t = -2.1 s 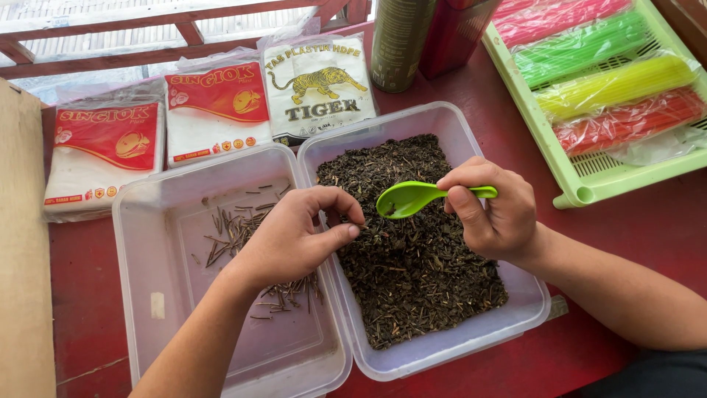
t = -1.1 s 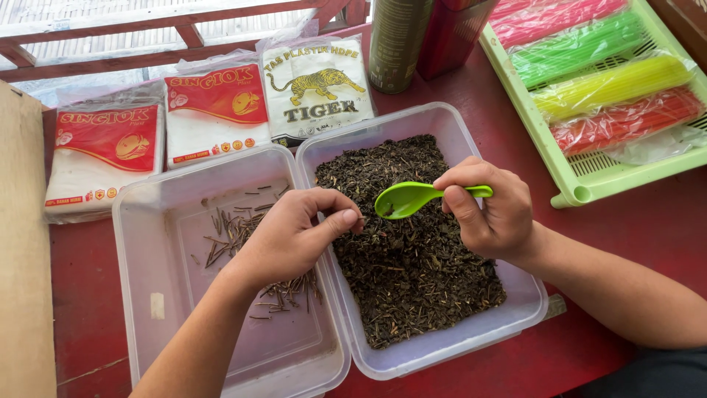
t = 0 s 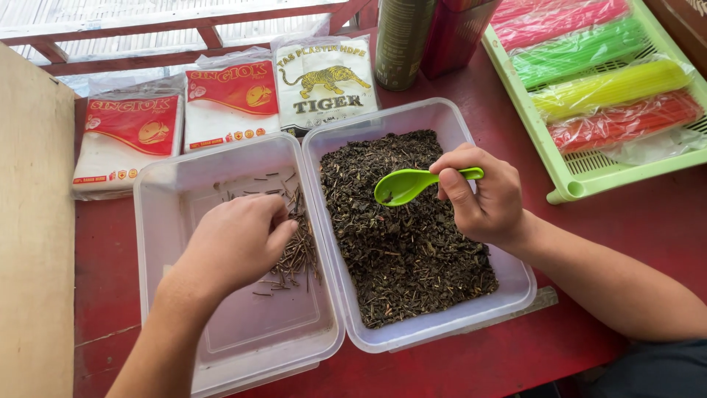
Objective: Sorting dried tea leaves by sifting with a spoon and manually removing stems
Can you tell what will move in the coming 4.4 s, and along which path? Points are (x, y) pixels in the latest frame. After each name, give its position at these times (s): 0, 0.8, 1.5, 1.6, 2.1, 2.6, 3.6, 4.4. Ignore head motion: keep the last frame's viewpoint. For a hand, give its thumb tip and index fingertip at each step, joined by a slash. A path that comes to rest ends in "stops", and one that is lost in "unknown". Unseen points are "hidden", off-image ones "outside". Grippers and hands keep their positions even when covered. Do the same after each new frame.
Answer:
green plastic spoon: (415, 182) (413, 182) (414, 180) (413, 181) (413, 179) (412, 153) (427, 184) (441, 207)
left hand: (285, 226)/(276, 233) (380, 209)/(378, 210) (348, 209)/(349, 205) (345, 203)/(352, 202) (345, 206)/(352, 208) (340, 208)/(345, 211) (345, 211)/(347, 211) (340, 208)/(344, 208)
right hand: (446, 165)/(433, 168) (450, 152)/(435, 163) (448, 151)/(434, 162) (447, 152)/(435, 162) (447, 159)/(434, 165) (452, 158)/(436, 152) (441, 186)/(438, 183) (450, 187)/(449, 197)

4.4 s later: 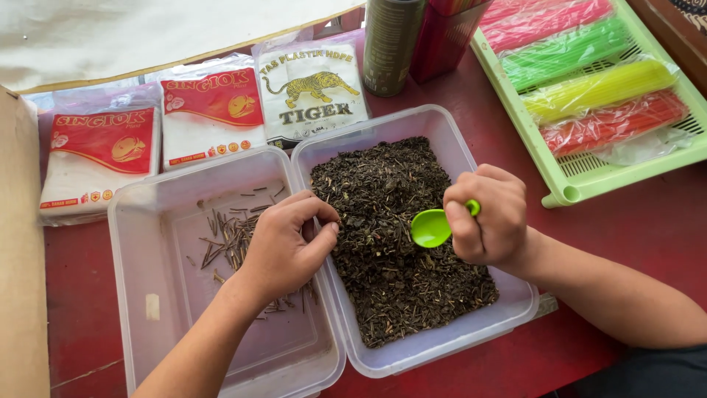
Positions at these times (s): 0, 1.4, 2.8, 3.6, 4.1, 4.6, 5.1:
green plastic spoon: (440, 223) (404, 188) (412, 188) (406, 198) (411, 192) (402, 196) (404, 208)
left hand: (334, 226)/(338, 227) (354, 211)/(350, 207) (310, 212)/(308, 212) (354, 217)/(352, 215) (356, 224)/(352, 218) stops
right hand: (448, 203)/(446, 212) (441, 217)/(421, 198) (460, 218)/(436, 196) (449, 221)/(432, 203) (452, 219)/(435, 201) (437, 226)/(418, 208) (436, 239)/(419, 220)

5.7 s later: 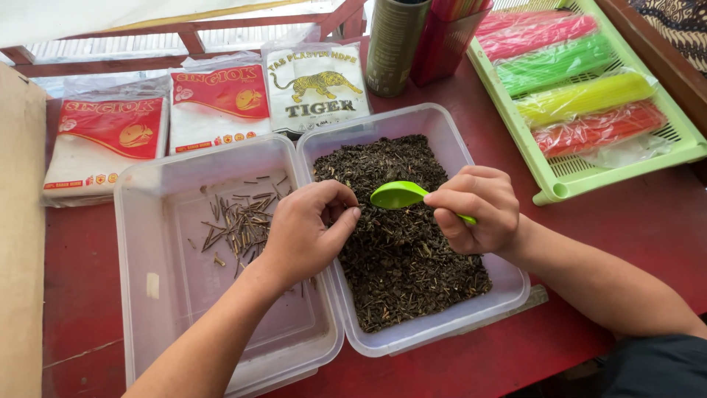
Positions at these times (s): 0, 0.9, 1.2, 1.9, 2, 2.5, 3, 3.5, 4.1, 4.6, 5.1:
green plastic spoon: (410, 193) (405, 188) (406, 187) (396, 161) (396, 161) (415, 166) (442, 171) (436, 182) (430, 184) (409, 189) (407, 188)
left hand: (358, 210)/(356, 206) (357, 213)/(357, 209) (357, 209)/(358, 207) (302, 237)/(297, 243) (293, 238)/(290, 244) (343, 222)/(334, 220) (360, 226)/(340, 228) (362, 223)/(341, 227) (362, 222)/(344, 225) (371, 214)/(355, 216) (361, 210)/(363, 211)
right hand: (439, 214)/(425, 200) (444, 216)/(427, 200) (444, 216)/(426, 200) (423, 186)/(407, 169) (426, 188)/(409, 172) (444, 187)/(432, 172) (463, 168)/(453, 175) (453, 169)/(447, 178) (457, 154)/(444, 170) (447, 166)/(431, 174) (442, 187)/(429, 184)

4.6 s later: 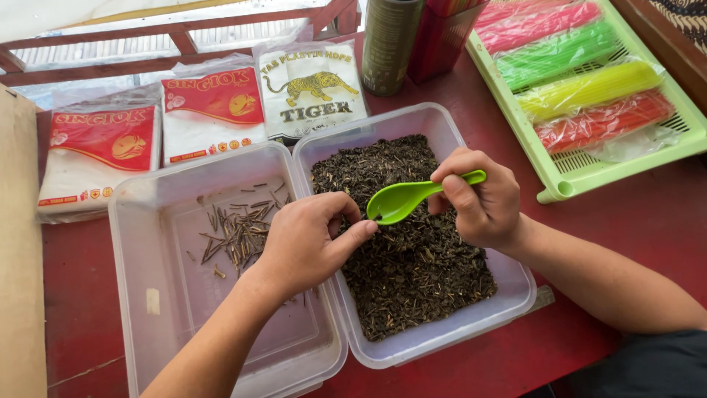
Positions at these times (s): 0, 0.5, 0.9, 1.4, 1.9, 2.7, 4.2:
green plastic spoon: (410, 197) (408, 196) (427, 199) (428, 196) (432, 202) (427, 200) (426, 217)
left hand: (372, 223)/(356, 225) (362, 218)/(364, 218) (361, 227)/(357, 226) (359, 221)/(358, 225) (359, 225)/(357, 229) (359, 221)/(358, 229) (367, 244)/(368, 247)
right hand: (449, 173)/(432, 180) (444, 195)/(430, 191) (453, 208)/(445, 205) (457, 193)/(448, 197) (456, 175)/(448, 187) (449, 159)/(441, 172) (447, 206)/(440, 210)

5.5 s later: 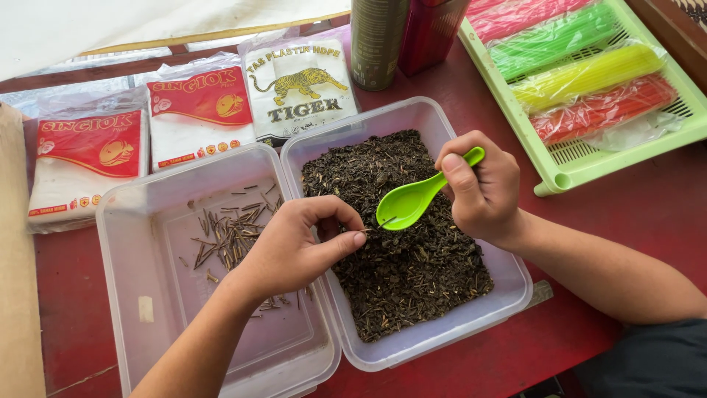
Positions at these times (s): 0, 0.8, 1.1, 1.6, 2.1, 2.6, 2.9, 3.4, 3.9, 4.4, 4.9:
green plastic spoon: (418, 197) (409, 194) (405, 191) (403, 190) (402, 174) (399, 181) (399, 190) stops
thin dark tea stem: (388, 221) (381, 218) (379, 218) (376, 215) (375, 197) (372, 206) (375, 218) stops
left hand: (365, 239)/(364, 236) (359, 231)/(362, 230) (360, 228)/(363, 230) (355, 221)/(366, 233) (364, 239)/(365, 243) (363, 230)/(367, 239) (354, 227)/(366, 238) (359, 239)/(366, 238) (363, 249)/(370, 246) (312, 227)/(316, 234) (295, 237)/(291, 225)
right hand: (450, 151)/(440, 167) (447, 162)/(435, 170) (442, 149)/(429, 161) (444, 148)/(430, 159) (448, 143)/(428, 147) (439, 148)/(422, 158) stops

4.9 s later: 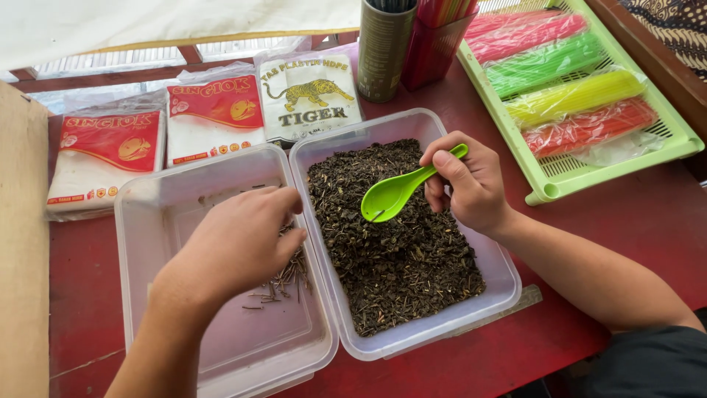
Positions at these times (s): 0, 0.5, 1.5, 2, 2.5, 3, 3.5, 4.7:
green plastic spoon: (402, 189) (397, 194) (386, 226) (381, 253) (397, 205) (408, 201) (401, 202) (400, 201)
left hand: (301, 230)/(296, 220) (375, 225)/(351, 232) (340, 202)/(342, 215) (342, 200)/(345, 215) (341, 197)/(345, 212) (345, 207)/(349, 212) (346, 212)/(350, 212) (353, 214)/(366, 215)
right hand: (440, 153)/(423, 163) (430, 164)/(414, 173) (414, 208)/(400, 224) (395, 241)/(395, 256) (425, 174)/(410, 192) (432, 184)/(423, 195) (418, 219)/(407, 215) (422, 198)/(411, 206)

